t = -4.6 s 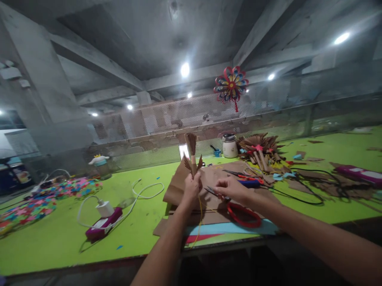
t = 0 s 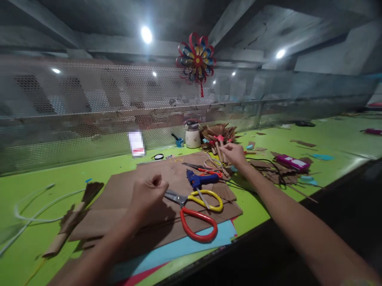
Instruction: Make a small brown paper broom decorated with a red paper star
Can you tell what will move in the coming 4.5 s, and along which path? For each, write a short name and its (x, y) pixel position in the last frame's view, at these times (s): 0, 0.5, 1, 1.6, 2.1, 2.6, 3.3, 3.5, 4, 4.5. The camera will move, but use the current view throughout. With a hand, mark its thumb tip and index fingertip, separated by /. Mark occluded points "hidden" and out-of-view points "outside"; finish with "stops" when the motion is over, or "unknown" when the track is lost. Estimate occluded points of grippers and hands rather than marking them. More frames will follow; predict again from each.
stack of brown paper sheets: (156, 203) (156, 203) (156, 203) (156, 203) (158, 194) (153, 196) (164, 187) (156, 189) (166, 187) (165, 188)
light blue paper sheets: (176, 250) (176, 250) (176, 250) (176, 250) (176, 250) (176, 250) (176, 250) (176, 250) (150, 244) (153, 227)
left hand: (163, 185)/(155, 192) (174, 194)/(173, 200) (173, 199)/(167, 215) (38, 238)/(45, 245) outside/(82, 260) (90, 233)/(100, 231) outside/(107, 260) (119, 282)/(124, 242) (129, 229)/(135, 215) (124, 227)/(126, 225)
right hand: (219, 149)/(221, 152) (221, 148)/(221, 149) (224, 145)/(225, 147) (159, 222)/(153, 212) (154, 207)/(157, 209) (156, 249)/(149, 210) (174, 214)/(176, 218) (173, 221)/(176, 226) (175, 276)/(154, 224) (189, 237)/(160, 218)

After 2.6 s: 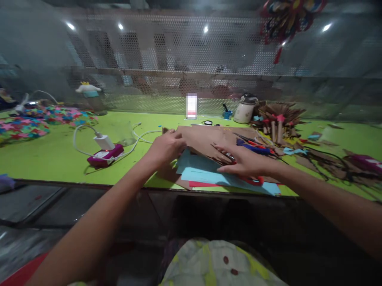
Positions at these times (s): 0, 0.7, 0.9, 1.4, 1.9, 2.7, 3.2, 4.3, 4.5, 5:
stack of brown paper sheets: (209, 143) (215, 140) (210, 139) (220, 140) (219, 141) (218, 143) (216, 142) (222, 139) (225, 139) (226, 138)
light blue paper sheets: (215, 172) (215, 172) (215, 172) (217, 167) (220, 159) (222, 169) (220, 165) (227, 157) (226, 154) (226, 153)
left hand: (183, 146)/(184, 149) (186, 176)/(186, 166) (197, 176)/(195, 161) (202, 154)/(203, 148) (200, 151)/(199, 151) (200, 162)/(203, 156) (192, 155)/(190, 159) (197, 144)/(198, 142) (198, 142)/(200, 140) (199, 142)/(200, 139)
right hand: (220, 169)/(214, 148) (230, 157)/(229, 161) (230, 160)/(229, 165) (233, 184)/(224, 154) (240, 173)/(224, 154) (244, 181)/(234, 170) (244, 182)/(235, 171) (246, 192)/(242, 186) (250, 181)/(248, 184) (251, 178)/(248, 181)

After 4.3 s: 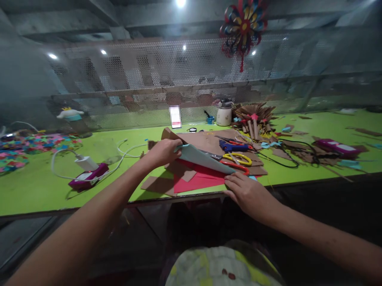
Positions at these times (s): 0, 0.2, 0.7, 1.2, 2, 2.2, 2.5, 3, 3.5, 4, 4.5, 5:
stack of brown paper sheets: (203, 145) (205, 144) (205, 143) (206, 143) (199, 146) (197, 146) (196, 146) (187, 147) (196, 155) stops
light blue paper sheets: (206, 160) (205, 158) (205, 157) (210, 160) (202, 155) (200, 156) (199, 155) (210, 169) (214, 183) stops
small red paper piece: hidden hidden hidden hidden hidden hidden (180, 165) (203, 157) (208, 153) (197, 149) (202, 152) (203, 147)
left hand: (179, 153)/(180, 150) (180, 151)/(181, 149) (180, 151)/(182, 148) (180, 151)/(182, 150) (179, 150)/(182, 149) (177, 152)/(181, 150) (177, 151)/(180, 151) (173, 160)/(177, 158) (157, 165)/(163, 168) (198, 139)/(200, 145) (203, 143)/(206, 148) (204, 145)/(207, 145)
right hand: (227, 191)/(224, 186) (230, 180)/(230, 183) (231, 177)/(230, 180) (189, 185)/(188, 178) (185, 172)/(184, 174) (184, 173)/(186, 174) (190, 171)/(191, 173) (209, 156)/(212, 159) (213, 157)/(213, 160) (204, 148)/(201, 150) (207, 153)/(209, 156) (208, 147)/(210, 151)

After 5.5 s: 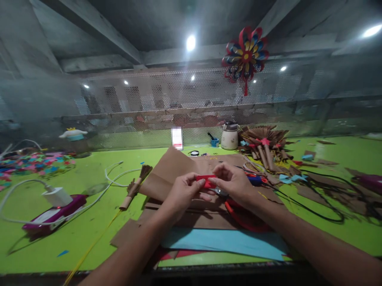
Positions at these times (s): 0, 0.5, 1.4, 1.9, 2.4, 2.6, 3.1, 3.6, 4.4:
stack of brown paper sheets: (200, 200) (200, 200) (200, 200) (200, 200) (200, 200) (200, 200) (171, 207) (187, 194) (187, 193)
light blue paper sheets: (221, 241) (221, 241) (221, 241) (221, 241) (221, 241) (221, 241) (188, 239) (203, 210) (200, 207)
small red paper piece: (206, 181) (205, 181) (197, 184) (197, 184) (172, 173) (137, 208) (128, 243) (159, 200) (160, 198)
small red paper piece: hidden hidden hidden (211, 183) (210, 183) (203, 196) (180, 239) (162, 249) (152, 214)
left hand: (208, 181)/(209, 182) (208, 180)/(208, 183) (196, 174)/(192, 178) (195, 173)/(193, 178) (170, 173)/(175, 170) (132, 210)/(139, 212) (139, 234)/(144, 231) (160, 191)/(163, 188) (161, 189)/(168, 186)
right hand: (211, 181)/(213, 175) (211, 182)/(217, 188) (208, 183)/(207, 180) (208, 179)/(212, 186) (211, 186)/(203, 171) (199, 228)/(183, 226) (184, 243)/(183, 245) (175, 256)/(168, 248) (166, 220)/(163, 217)

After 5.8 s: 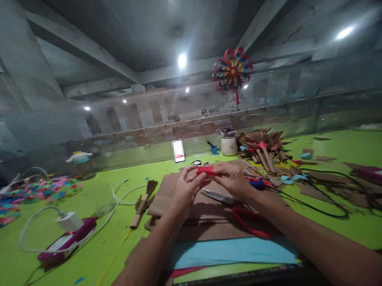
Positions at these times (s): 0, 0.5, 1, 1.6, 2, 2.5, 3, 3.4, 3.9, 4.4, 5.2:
small red paper piece: (205, 170) (204, 172) (204, 173) (205, 174) (206, 173) (207, 174) (207, 175) (204, 178) (208, 185) (209, 182) (210, 182)
left hand: (204, 173)/(199, 167) (206, 177)/(204, 177) (206, 175)/(195, 166) (207, 177)/(201, 170) (208, 177)/(207, 185) (211, 180)/(211, 183) (211, 181)/(211, 182) (203, 183)/(203, 187) (213, 191)/(215, 196) (213, 186)/(210, 192) (213, 184)/(212, 190)
right hand: (211, 177)/(208, 177) (214, 173)/(215, 178) (211, 174)/(213, 169) (209, 177)/(212, 181) (210, 177)/(212, 180) (209, 177)/(212, 184) (210, 179)/(214, 185) (218, 179)/(210, 170) (215, 185)/(213, 188) (212, 184)/(213, 186) (211, 183)/(213, 184)

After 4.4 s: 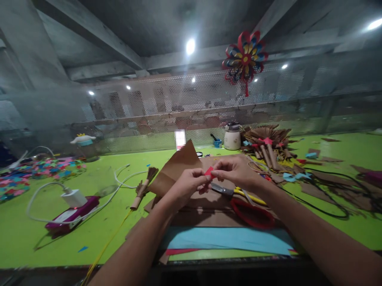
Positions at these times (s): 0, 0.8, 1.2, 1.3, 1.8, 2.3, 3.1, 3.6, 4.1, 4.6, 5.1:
left hand: (213, 176)/(210, 182) (213, 175)/(212, 181) (215, 176)/(210, 181) (215, 176)/(209, 180) (214, 177)/(213, 181) (213, 173)/(211, 178) (211, 176)/(209, 177) (215, 185)/(215, 187) (217, 182)/(217, 188) (218, 182)/(220, 186) (219, 182)/(220, 187)
right hand: (212, 174)/(213, 176) (211, 174)/(213, 174) (211, 174)/(212, 171) (211, 174)/(211, 169) (211, 174)/(210, 167) (213, 171)/(215, 178) (214, 166)/(219, 175) (223, 184)/(216, 181) (219, 177)/(217, 176) (217, 177)/(217, 175) (215, 176)/(217, 176)

